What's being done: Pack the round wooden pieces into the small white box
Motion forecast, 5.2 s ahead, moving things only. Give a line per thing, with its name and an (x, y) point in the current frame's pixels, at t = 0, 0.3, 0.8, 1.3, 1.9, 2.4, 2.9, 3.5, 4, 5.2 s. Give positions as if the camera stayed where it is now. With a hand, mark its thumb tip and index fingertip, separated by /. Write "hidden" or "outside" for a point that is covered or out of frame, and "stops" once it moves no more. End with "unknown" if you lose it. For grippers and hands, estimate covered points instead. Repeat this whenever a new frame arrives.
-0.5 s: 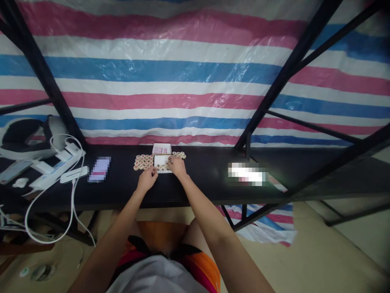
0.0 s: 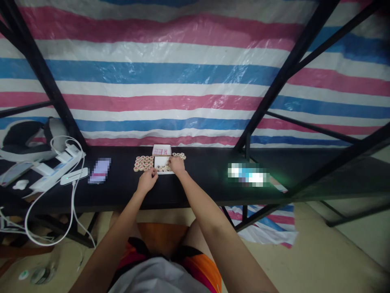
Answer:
right hand: (170, 161)/(170, 162) (171, 162)/(170, 163) (176, 164)/(173, 162) (181, 168)/(177, 167) (181, 168)/(177, 168) (180, 171)/(173, 161) (165, 164)/(168, 166) (166, 161)/(171, 162) (169, 162)/(169, 160) (183, 168)/(180, 166)

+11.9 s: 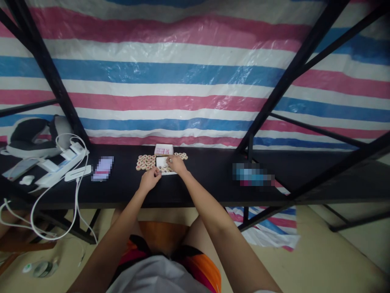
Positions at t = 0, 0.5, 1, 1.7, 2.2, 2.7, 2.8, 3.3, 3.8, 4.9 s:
round wooden piece: hidden hidden (182, 161) (185, 168) stops
right hand: (168, 161)/(167, 160) (167, 162)/(170, 164) (185, 165)/(179, 160) (184, 169)/(182, 168) stops

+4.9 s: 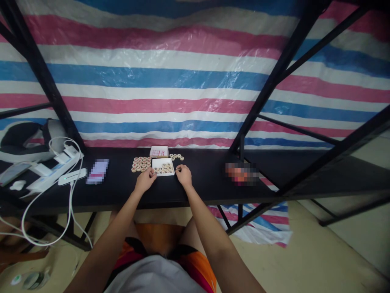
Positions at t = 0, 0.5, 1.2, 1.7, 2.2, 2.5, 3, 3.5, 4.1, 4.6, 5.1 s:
round wooden piece: (179, 169) (179, 169) (179, 170) (179, 169) (178, 169) (170, 164) (161, 164) stops
right hand: (178, 170)/(177, 169) (178, 170)/(177, 169) (178, 170)/(177, 169) (178, 170)/(177, 169) (178, 170)/(176, 169) (171, 164)/(168, 162) (161, 164)/(161, 165) (160, 165)/(161, 167) (178, 167)/(176, 162) (176, 166)/(172, 158) (176, 165)/(172, 158)

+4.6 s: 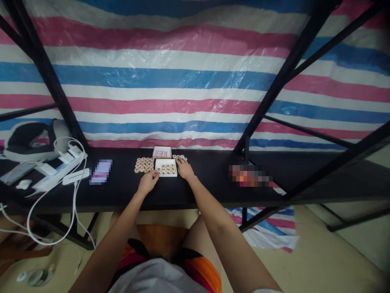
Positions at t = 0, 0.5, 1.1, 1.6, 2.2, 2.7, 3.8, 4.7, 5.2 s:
round wooden piece: (177, 160) (178, 162) (181, 167) stops
right hand: (179, 166)/(175, 159) (179, 166)/(175, 158) (182, 169)/(180, 167) stops

